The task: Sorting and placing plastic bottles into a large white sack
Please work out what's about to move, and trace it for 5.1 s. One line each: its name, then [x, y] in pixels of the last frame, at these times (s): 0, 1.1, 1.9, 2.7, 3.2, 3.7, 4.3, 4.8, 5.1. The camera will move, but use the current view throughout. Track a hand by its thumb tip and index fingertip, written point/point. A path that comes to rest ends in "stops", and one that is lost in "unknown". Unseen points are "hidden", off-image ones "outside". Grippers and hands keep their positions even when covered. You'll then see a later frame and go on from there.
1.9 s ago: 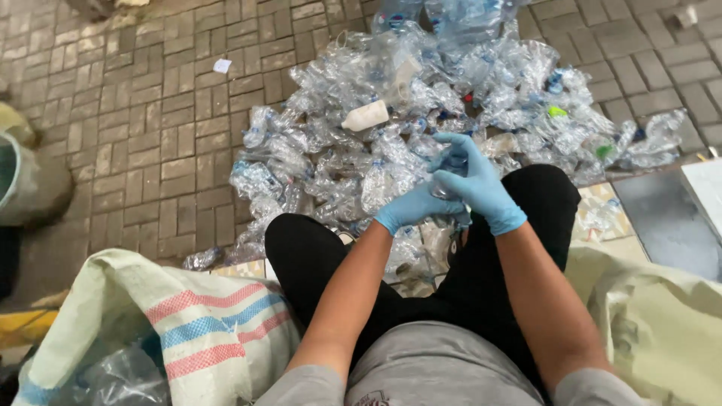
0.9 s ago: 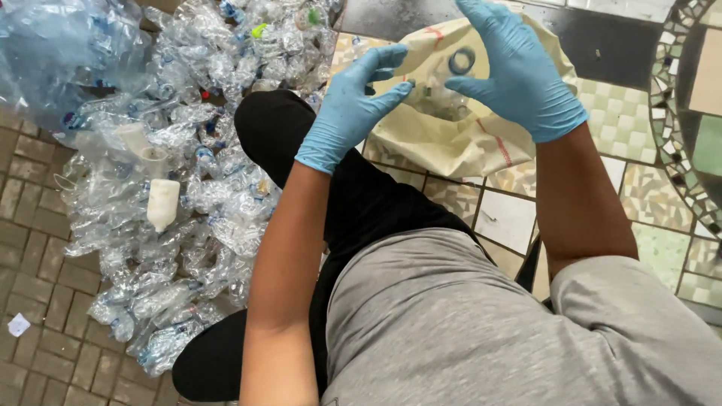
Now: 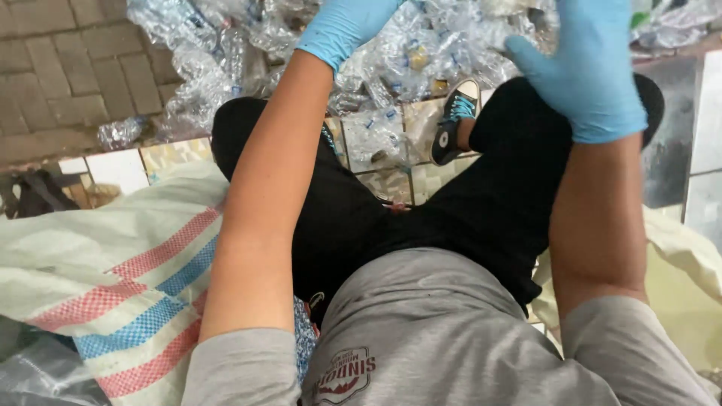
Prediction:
clear plastic bottle: hidden [377, 27] outside outside outside outside outside outside outside
left hand: [413, 5]/[402, 12] outside [386, 0]/outside outside/[392, 1] [410, 25]/[427, 65] [428, 4]/[406, 9] outside/[414, 30] [405, 10]/[416, 44] [418, 27]/[402, 34]
right hand: [511, 37]/outside [380, 71]/[386, 70] outside outside outside outside outside outside outside

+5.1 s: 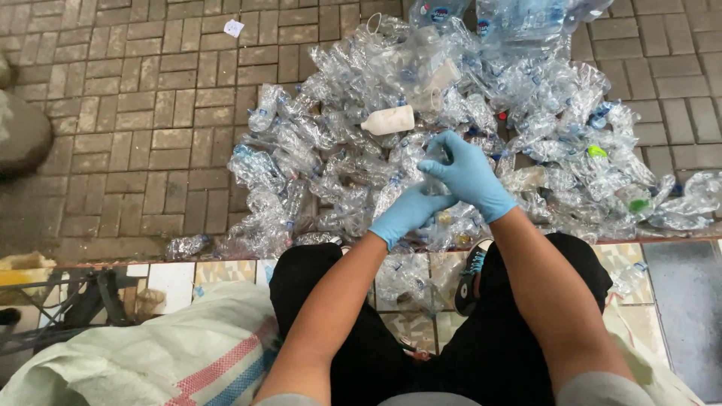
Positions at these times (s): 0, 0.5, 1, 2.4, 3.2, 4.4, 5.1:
clear plastic bottle: [437, 171] [448, 164] [443, 168] [433, 199] outside hidden hidden
left hand: [455, 202]/[440, 201] [454, 174]/[452, 172] [440, 169]/[444, 193] [429, 156]/[453, 163] [710, 386]/outside [546, 138]/[542, 103] [407, 162]/[384, 129]
right hand: [418, 168]/[431, 152] [438, 147]/[449, 143] [435, 150]/[441, 134] [440, 196]/[439, 169] outside outside [686, 212]/[695, 165]

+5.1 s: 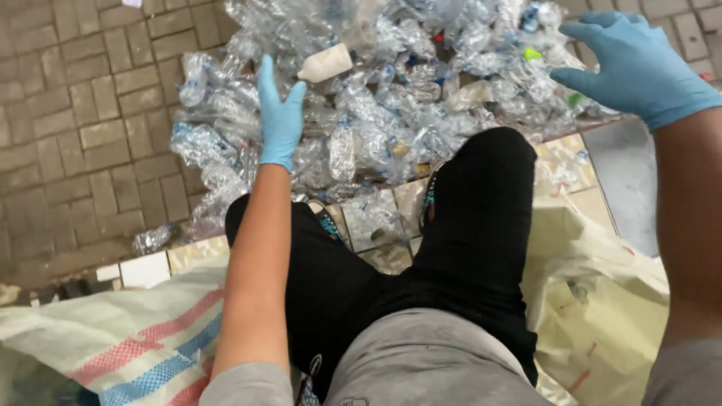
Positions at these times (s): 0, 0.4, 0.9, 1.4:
ribbed clear plastic bottle: [342, 153] [342, 153] [342, 153] [343, 133]
left hand: [301, 87]/[267, 56] [286, 92]/[269, 73] [268, 59]/[249, 35] [309, 91]/[294, 82]
right hand: [563, 76]/[567, 24] [396, 95]/[395, 77] [351, 160]/[376, 169] [354, 148]/[356, 150]

